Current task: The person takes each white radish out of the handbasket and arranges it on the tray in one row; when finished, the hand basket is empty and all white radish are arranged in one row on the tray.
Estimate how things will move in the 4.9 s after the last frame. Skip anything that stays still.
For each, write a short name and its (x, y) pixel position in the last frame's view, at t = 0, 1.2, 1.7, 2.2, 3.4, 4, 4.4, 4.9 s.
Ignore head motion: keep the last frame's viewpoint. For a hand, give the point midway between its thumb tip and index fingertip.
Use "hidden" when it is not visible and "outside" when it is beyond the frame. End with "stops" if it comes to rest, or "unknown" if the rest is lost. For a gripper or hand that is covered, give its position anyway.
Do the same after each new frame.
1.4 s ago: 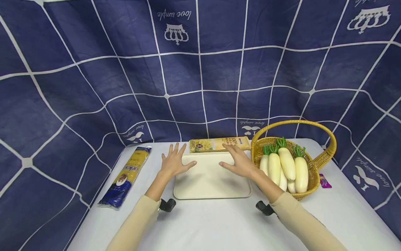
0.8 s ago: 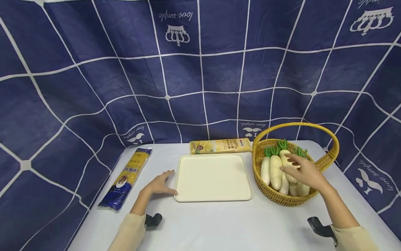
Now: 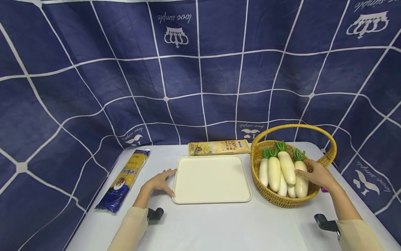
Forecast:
white radish with green top: (301, 178) (303, 176) (300, 170) (294, 179) (257, 207) (225, 192) (210, 183) (197, 180)
right hand: (303, 167) (304, 166) (302, 159) (294, 166) (253, 191) (221, 179) (206, 172) (194, 169)

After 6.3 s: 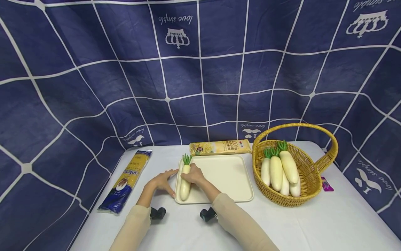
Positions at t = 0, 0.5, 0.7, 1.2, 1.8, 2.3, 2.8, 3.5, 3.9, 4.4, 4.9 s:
right hand: (183, 173) (183, 173) (183, 173) (181, 175) (184, 174) (185, 174) (196, 175) (220, 182) (238, 183) (275, 172) (288, 160)

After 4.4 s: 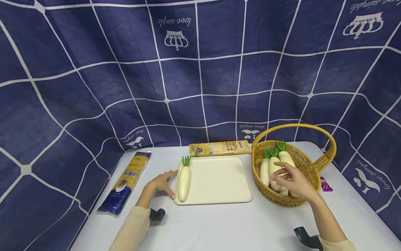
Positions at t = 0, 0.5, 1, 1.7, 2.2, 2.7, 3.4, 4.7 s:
white radish with green top: (288, 164) (288, 164) (288, 164) (288, 167) (288, 167) (290, 164) (291, 169) (283, 201)
right hand: (274, 172) (287, 160) (287, 158) (287, 160) (288, 160) (290, 158) (291, 162) (281, 191)

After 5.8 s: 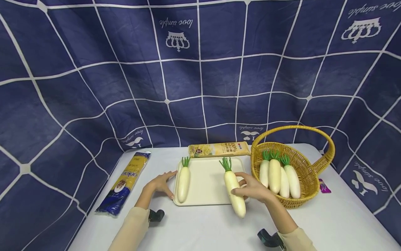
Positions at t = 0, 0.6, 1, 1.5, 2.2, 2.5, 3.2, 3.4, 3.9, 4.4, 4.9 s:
white radish with green top: (235, 193) (213, 182) (205, 179) (197, 182) (194, 182) stops
right hand: (232, 185) (211, 176) (203, 174) (196, 177) (192, 178) (192, 178) (193, 176) (195, 177) (204, 178) (217, 179) (233, 177)

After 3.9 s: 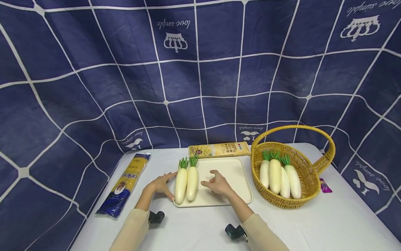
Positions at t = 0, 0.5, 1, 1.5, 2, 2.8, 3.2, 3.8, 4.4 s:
right hand: (204, 179) (216, 180) (233, 178) (261, 169) (278, 162) (278, 165) (275, 164) (274, 170) (273, 173)

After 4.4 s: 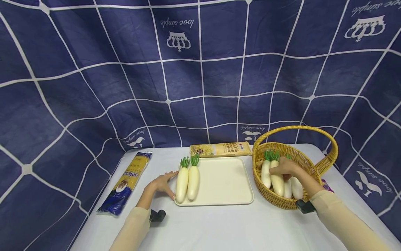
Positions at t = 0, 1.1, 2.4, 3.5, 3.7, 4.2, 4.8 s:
white radish with green top: (277, 177) (283, 179) (279, 208) (248, 201) (245, 198) (232, 193) (218, 184)
right hand: (275, 173) (284, 168) (275, 193) (242, 188) (239, 186) (228, 182) (214, 174)

